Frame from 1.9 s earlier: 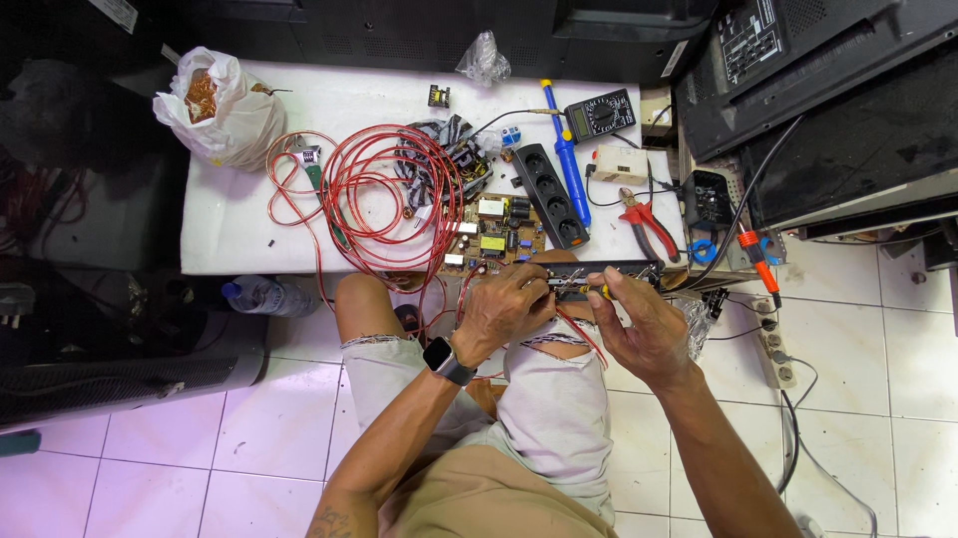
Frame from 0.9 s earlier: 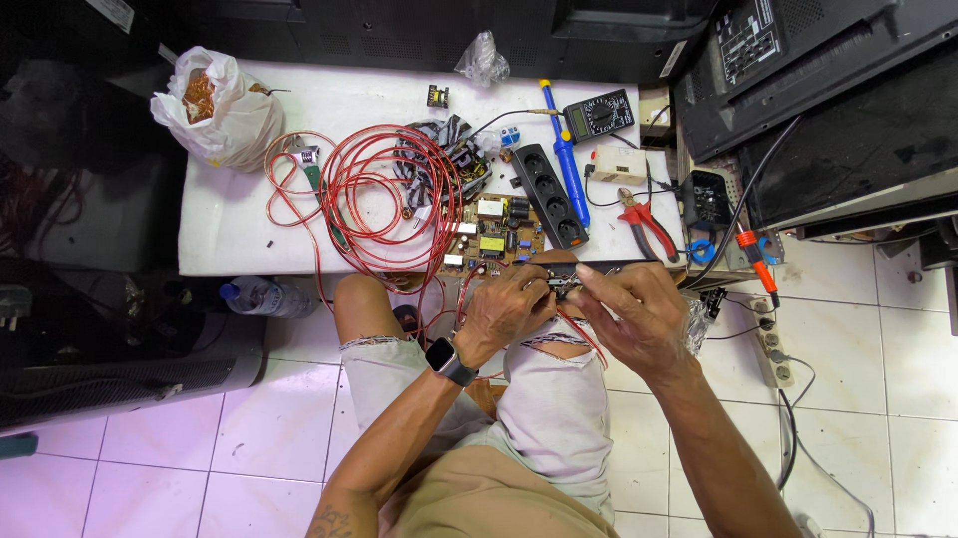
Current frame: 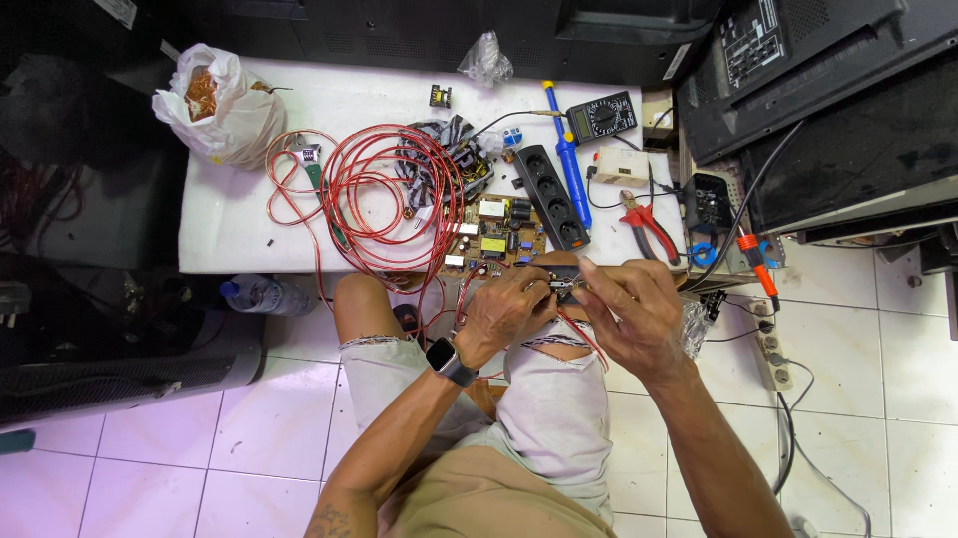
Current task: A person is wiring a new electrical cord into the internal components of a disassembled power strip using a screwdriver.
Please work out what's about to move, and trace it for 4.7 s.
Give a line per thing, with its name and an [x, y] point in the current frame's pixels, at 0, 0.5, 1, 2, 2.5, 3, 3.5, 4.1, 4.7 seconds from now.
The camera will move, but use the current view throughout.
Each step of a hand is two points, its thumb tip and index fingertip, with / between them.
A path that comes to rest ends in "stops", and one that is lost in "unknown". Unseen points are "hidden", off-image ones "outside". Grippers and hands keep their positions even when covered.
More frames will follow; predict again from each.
opened black power strip base: [572, 278] [594, 276] [593, 278] [596, 278] [559, 226] [493, 207] [487, 197] [482, 189] [465, 181]
yellow-handled screwdriver: [576, 288] hidden hidden [585, 316] [594, 325] [553, 313] [540, 301] [552, 307] [551, 308]
red electrical cord: [581, 333] [577, 330] [465, 299] [512, 333] [541, 324] [521, 329] [518, 322] [517, 323] [506, 317]
left hand: [549, 295]/[543, 298] [548, 294]/[541, 298] [548, 298]/[542, 301] [571, 287]/[554, 266] [554, 286]/[545, 249] [489, 266]/[488, 228] [479, 255]/[480, 214] [480, 247]/[480, 210] [486, 239]/[488, 213]
right hand: [582, 290]/[581, 265] [577, 301]/[575, 283] [569, 302]/[561, 285] [592, 331]/[585, 315] [600, 356]/[600, 356] [580, 348]/[572, 313] [569, 330]/[548, 303] [575, 319]/[553, 297] [568, 328]/[555, 305]

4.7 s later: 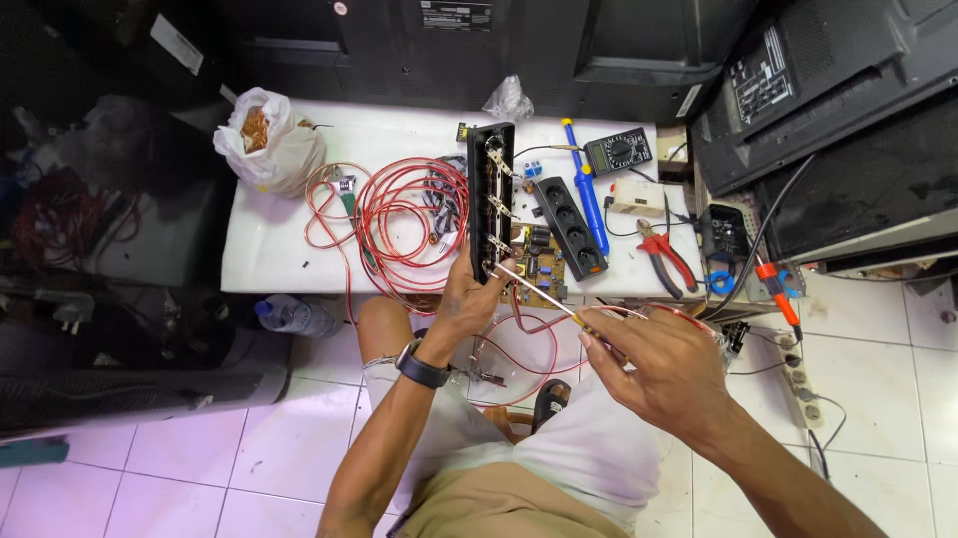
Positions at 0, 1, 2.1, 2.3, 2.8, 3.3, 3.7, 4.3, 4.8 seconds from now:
opened black power strip base: [491, 202] [507, 203] [520, 235] [520, 233] [447, 205] [467, 218] [473, 213] [470, 214] [480, 210]
yellow-handled screwdriver: [570, 314] [574, 313] [560, 324] [560, 322] [628, 260] [600, 212] [611, 226] stops
red electrical cord: [527, 329] [534, 331] [585, 304] [585, 303] [528, 324] [530, 346] [536, 340] [524, 298] [531, 289]
left hand: [509, 255]/[512, 231] [525, 266]/[525, 246] [509, 282]/[515, 243] [504, 281]/[513, 239] [485, 250]/[477, 224] [441, 250]/[487, 226] [481, 268]/[495, 225] [499, 276]/[498, 228] [528, 283]/[515, 232]
right hand: [586, 336]/[574, 313] [592, 336]/[577, 316] [589, 352]/[564, 326] [580, 349]/[561, 329] [620, 274]/[617, 251] [613, 243]/[606, 227] [568, 263]/[566, 249] [522, 314]/[527, 286] [540, 309]/[530, 288]

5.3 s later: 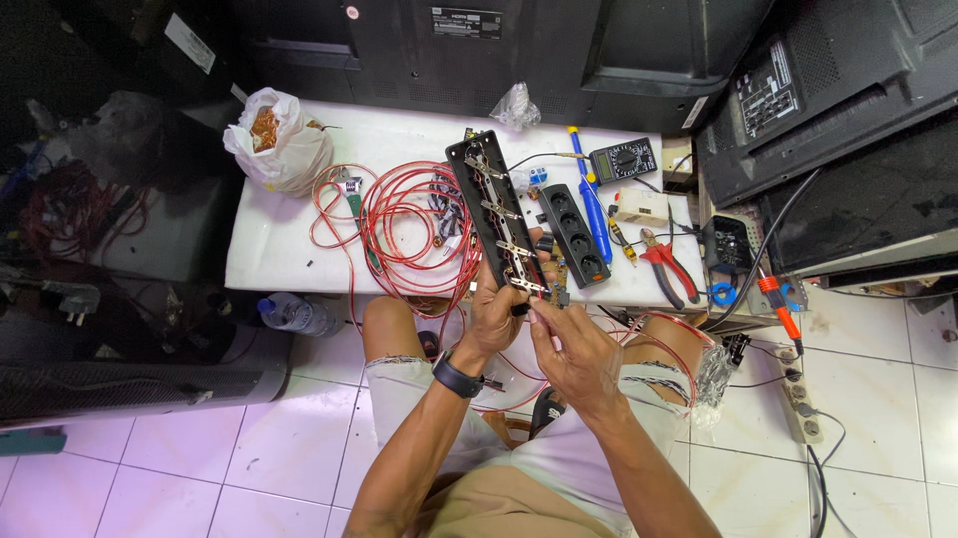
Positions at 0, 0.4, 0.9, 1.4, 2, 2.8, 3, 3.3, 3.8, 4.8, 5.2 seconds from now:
opened black power strip base: [495, 217] [479, 216] [474, 220] [470, 221] [492, 247] [487, 256] [487, 255] [492, 256] [490, 250] [498, 248] [488, 249]
red electrical cord: [537, 302] [530, 306] [540, 306] [528, 302] [550, 321] [558, 320] [556, 319] [557, 317] [561, 314] [571, 315] [570, 340]
left hand: [532, 295]/[520, 234] [515, 293]/[496, 228] [532, 308]/[513, 240] [525, 303]/[510, 245] [511, 310]/[530, 260] [535, 309]/[535, 279] [538, 311]/[536, 281] [547, 313]/[538, 284] [555, 306]/[547, 287] [558, 310]/[550, 281] [535, 302]/[528, 280]
right hand: [536, 316]/[530, 303] [529, 316]/[535, 304] [531, 313]/[543, 308] [521, 317]/[527, 307] [539, 321]/[549, 298] [554, 318]/[570, 285] [552, 318]/[570, 284] [559, 310]/[575, 278] [554, 312]/[571, 278] [560, 305]/[550, 273] [632, 268]/[636, 245]

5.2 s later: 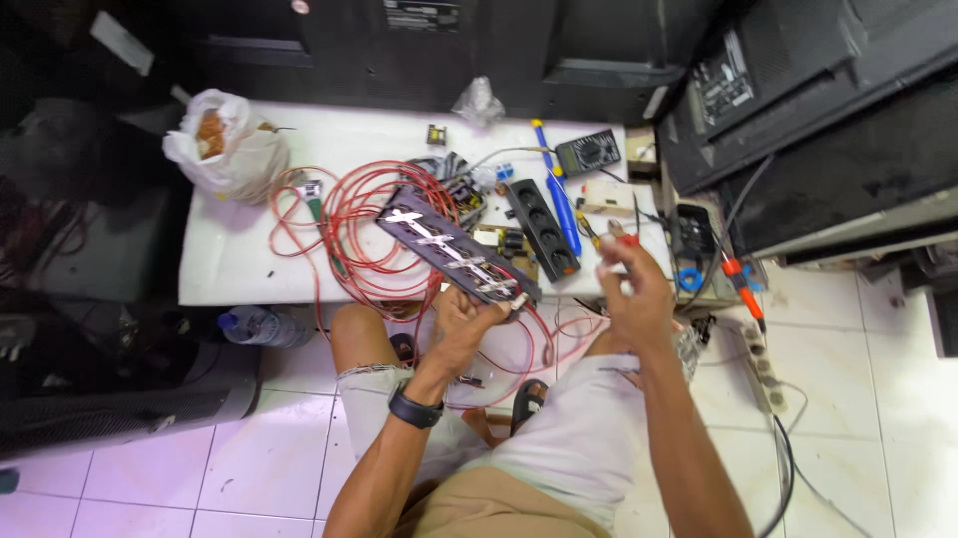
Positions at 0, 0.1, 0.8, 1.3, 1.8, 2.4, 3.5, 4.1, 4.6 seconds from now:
opened black power strip base: [457, 250] [443, 250] [474, 255] [451, 244] [449, 250] [462, 244] [516, 208] [587, 199] [611, 266]
red electrical cord: [545, 336] [541, 330] [554, 319] [552, 317] [545, 333] [548, 333] [544, 354] [530, 329] [547, 333]
left hand: [507, 301]/[499, 278] [498, 301]/[487, 278] [509, 289]/[507, 278] [509, 291]/[497, 270] [525, 302]/[510, 275] [538, 319]/[524, 284] [556, 323]/[543, 287] [543, 316]/[547, 289] [527, 313]/[539, 287]
right hand: [601, 260]/[605, 237] [631, 235]/[632, 220] [605, 258]/[606, 255] [575, 291]/[572, 284] [530, 297]/[551, 271] [542, 291]/[557, 262] [557, 300]/[574, 281] [563, 314]/[573, 299] [583, 332]/[589, 325]

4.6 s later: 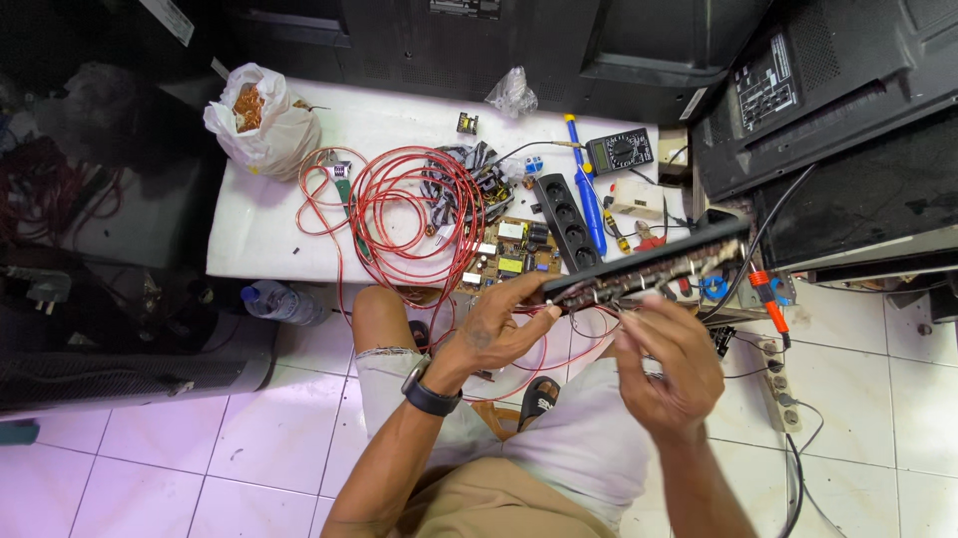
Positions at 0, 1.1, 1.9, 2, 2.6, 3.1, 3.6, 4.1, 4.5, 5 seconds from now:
opened black power strip base: [647, 266] [608, 345] [611, 347] [611, 347] [609, 344] [608, 320] [603, 352] [596, 347] [598, 351] [559, 397]
red electrical cord: [575, 329] [541, 323] [540, 311] [539, 311] [539, 309] [537, 310] [534, 305] stops
left hand: [556, 307]/[570, 281] [559, 304]/[570, 289] [561, 308]/[571, 275] [560, 306]/[571, 275] [563, 309]/[571, 276] [566, 312]/[570, 286] [569, 328]/[563, 261] [572, 325]/[570, 280] [573, 323]/[573, 291] [544, 289]/[556, 285]
right hand: [613, 330]/[621, 323] [587, 300]/[586, 286] [572, 304]/[580, 284] [571, 304]/[579, 284] [571, 307]/[579, 283] [566, 309]/[581, 287] [578, 296]/[589, 281] [581, 300]/[587, 283] [578, 315]/[591, 294] [563, 324]/[573, 291]

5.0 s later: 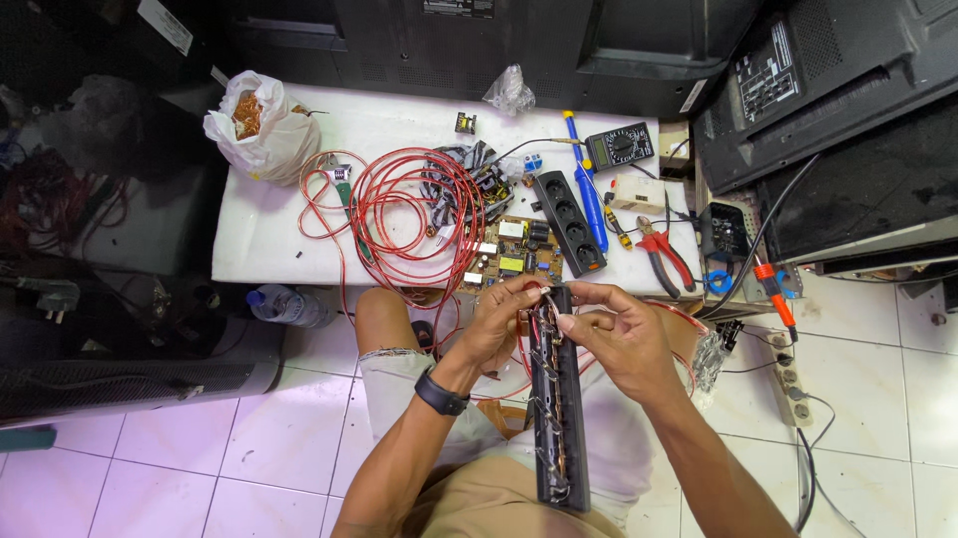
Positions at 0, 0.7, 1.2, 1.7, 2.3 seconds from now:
opened black power strip base: [558, 398] [565, 398] [581, 346] [560, 308] [560, 308]
left hand: [541, 290]/[553, 285] [539, 291]/[539, 282] [540, 299]/[534, 289] [543, 303]/[535, 296] [545, 310]/[539, 307]
right hand: [561, 324]/[570, 291] [568, 318]/[573, 286] [598, 297]/[597, 278] [561, 315]/[569, 296] [563, 317]/[570, 294]

